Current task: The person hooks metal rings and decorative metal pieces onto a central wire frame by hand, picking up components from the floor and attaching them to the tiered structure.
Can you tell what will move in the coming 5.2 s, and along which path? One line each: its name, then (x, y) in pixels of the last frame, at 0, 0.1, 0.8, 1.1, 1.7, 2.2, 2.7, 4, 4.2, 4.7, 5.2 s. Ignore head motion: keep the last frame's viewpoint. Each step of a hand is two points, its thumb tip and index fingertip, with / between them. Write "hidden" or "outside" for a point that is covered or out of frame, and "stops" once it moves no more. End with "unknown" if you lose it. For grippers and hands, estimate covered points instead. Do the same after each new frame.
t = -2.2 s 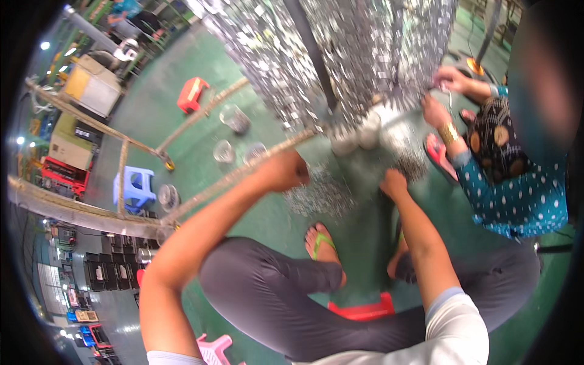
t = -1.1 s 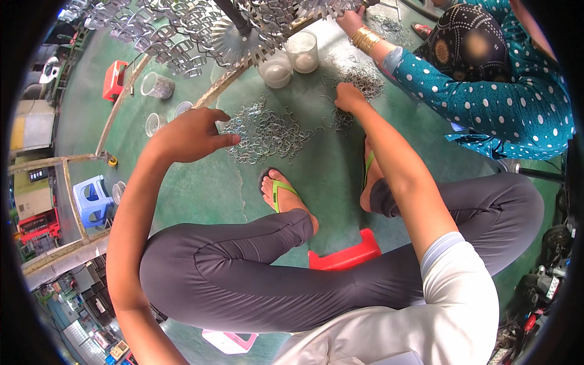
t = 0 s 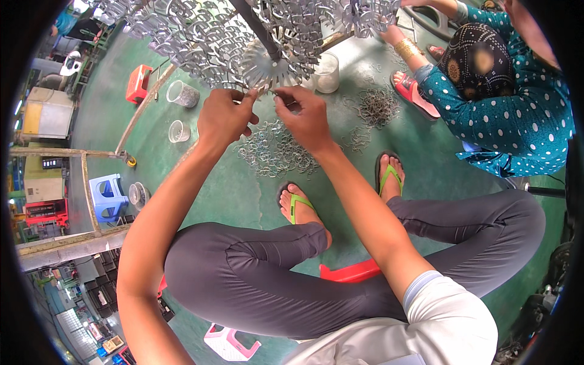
hanging rack with strands of silver metal pieces: (251, 41) (250, 39) (249, 39) (251, 35) (254, 37) (253, 37) (258, 42) (270, 45) (273, 47) (267, 43) (247, 45)
small metal wire hook: (273, 93) (264, 93) (274, 103) (288, 84) (294, 79) (287, 75) (292, 69) (309, 81) (311, 81) (305, 78) hidden
left hand: (259, 92)/(248, 106) (252, 97)/(247, 110) (271, 103)/(263, 115) (282, 107)/(277, 110) (299, 87)/(296, 85) (300, 84)/(296, 89) (295, 77)/(296, 82) (291, 79)/(305, 81) (292, 77)/(306, 80) (288, 79)/(302, 81) (276, 93)/(291, 85)
right hand: (278, 101)/(279, 93) (271, 104)/(270, 95) (283, 113)/(281, 104) (295, 92)/(294, 84) (300, 78)/(299, 72) (289, 72)/(300, 69) (291, 65)/(300, 63) (313, 74)/(319, 79) (312, 75)/(321, 75) (308, 74)/(317, 72) (261, 91)/(273, 77)

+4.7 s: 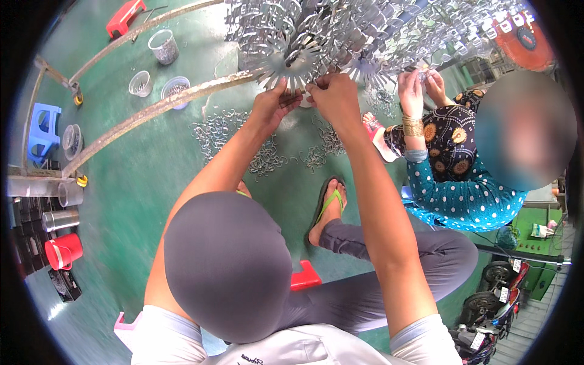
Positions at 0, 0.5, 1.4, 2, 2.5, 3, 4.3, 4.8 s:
hanging rack with strands of silver metal pieces: (292, 38) (278, 30) (291, 23) (280, 28) (275, 29) (275, 31) (279, 18) (284, 31)
left hand: (283, 80)/(293, 87) (271, 89)/(284, 87) (289, 73)/(284, 68) (292, 65)/(283, 59) (283, 65)/(278, 61) (283, 73)/(277, 69) (285, 72)/(277, 70) (294, 75)/(287, 73)
right hand: (311, 86)/(318, 88) (266, 82)/(279, 74) (282, 93)/(281, 90) (330, 165)/(336, 161) (315, 161)/(316, 160) (310, 153)/(313, 150) (300, 93)/(305, 87) (294, 82)/(297, 76)

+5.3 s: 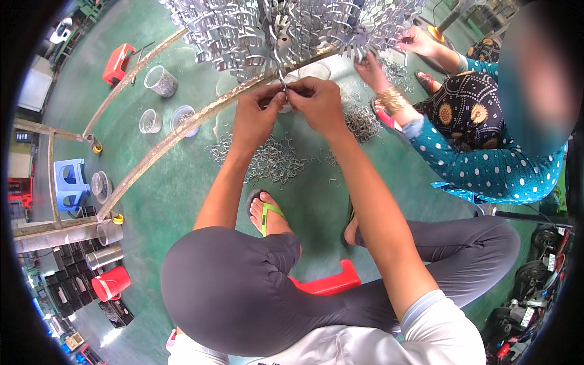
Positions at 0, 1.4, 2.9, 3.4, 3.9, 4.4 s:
hanging rack with strands of silver metal pieces: (255, 35) (260, 27) (264, 14) (253, 17) (254, 20) (254, 22)
small metal wire hook: (285, 89) (284, 125) (286, 120) (280, 117) (277, 108) (281, 102)
left hand: (282, 96)/(282, 89) (289, 136)/(294, 134) (260, 103)/(261, 97) (270, 105)/(269, 94) (267, 108)/(268, 97) (263, 103)/(261, 94)
right hand: (288, 94)/(288, 89) (283, 125)/(291, 124) (287, 123)/(294, 123) (284, 125)/(290, 126) (279, 121)/(287, 111) (288, 113)/(295, 111)

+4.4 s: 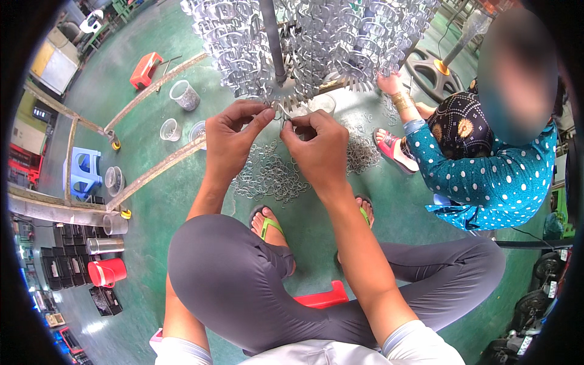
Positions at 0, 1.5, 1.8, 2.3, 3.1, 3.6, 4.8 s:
hanging rack with strands of silver metal pieces: (266, 50) (261, 49) (260, 53) (264, 56) (272, 58) (272, 71) (265, 74)
small metal wire hook: (284, 117) (270, 101) (277, 100) (277, 94) (289, 100) (291, 97) hidden
left hand: (269, 116)/(268, 109) (276, 115)/(279, 109) (275, 112)/(276, 106) (276, 104)/(275, 102) (284, 97)/(280, 94) (277, 122)/(277, 119) (290, 111)/(285, 108)
right hand: (289, 126)/(295, 125) (274, 92)/(286, 93) (280, 93)/(295, 90) (287, 90)/(301, 88) (290, 105)/(294, 106) (292, 102)/(296, 103) (291, 131)/(295, 129)

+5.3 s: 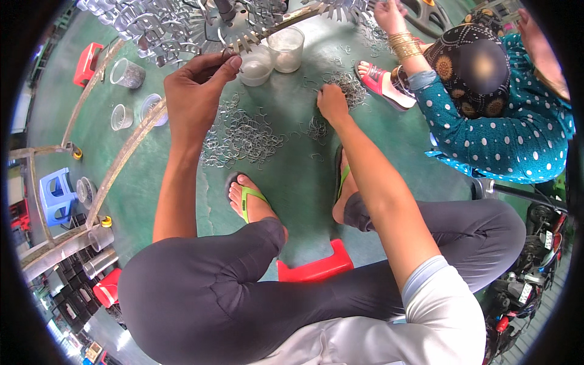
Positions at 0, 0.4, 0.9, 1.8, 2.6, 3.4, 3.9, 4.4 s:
hanging rack with strands of silver metal pieces: (196, 26) (196, 22) (197, 18) (202, 12) (204, 9) (210, 17) (214, 10) outside
small metal wire hook: hidden hidden hidden (260, 55) (255, 40) (251, 44) (245, 35) (255, 27)
left hand: (237, 60)/(233, 55) (236, 63)/(231, 58) (237, 61)/(232, 56) (235, 52)/(231, 49) (242, 40)/(237, 37) (254, 56)/(248, 51) (256, 45)/(256, 46) (237, 37)/(246, 38)
right hand: (321, 93)/(323, 92) (321, 96)/(327, 94) (317, 96)/(324, 94) (270, 68)/(271, 56) (261, 48)/(261, 39) (257, 43)/(257, 38) (248, 34)/(254, 29) (258, 24)/(266, 21)

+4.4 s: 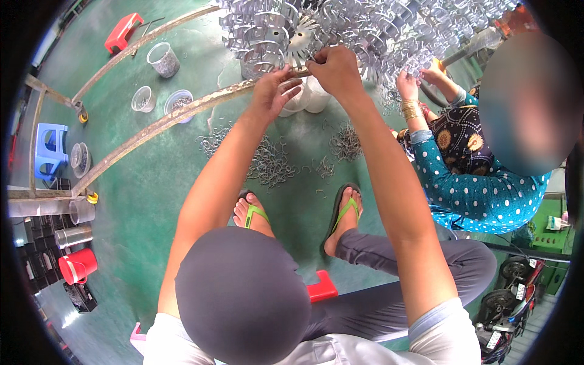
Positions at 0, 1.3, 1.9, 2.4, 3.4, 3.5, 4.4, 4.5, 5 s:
hanging rack with strands of silver metal pieces: (292, 33) (302, 46) (297, 53) (298, 56) (294, 20) (287, 12) (284, 2) (281, 2) outside
small metal wire hook: (307, 66) (311, 83) (312, 88) (314, 89) hidden hidden hidden hidden hidden
left hand: (285, 68)/(290, 72) (289, 75)/(298, 80) (290, 78)/(300, 84) (293, 81)/(302, 87) (282, 84)/(293, 93) (280, 85)/(291, 91) (287, 99)/(287, 108) (292, 98)/(286, 106) (305, 100)/(292, 91)
right hand: (311, 65)/(316, 64) (322, 84)/(325, 90) (317, 83)/(325, 91) (318, 84)/(328, 91) (332, 72)/(339, 70) (332, 69)/(334, 65) (296, 72)/(298, 63) (303, 73)/(305, 67) (309, 96)/(304, 88)

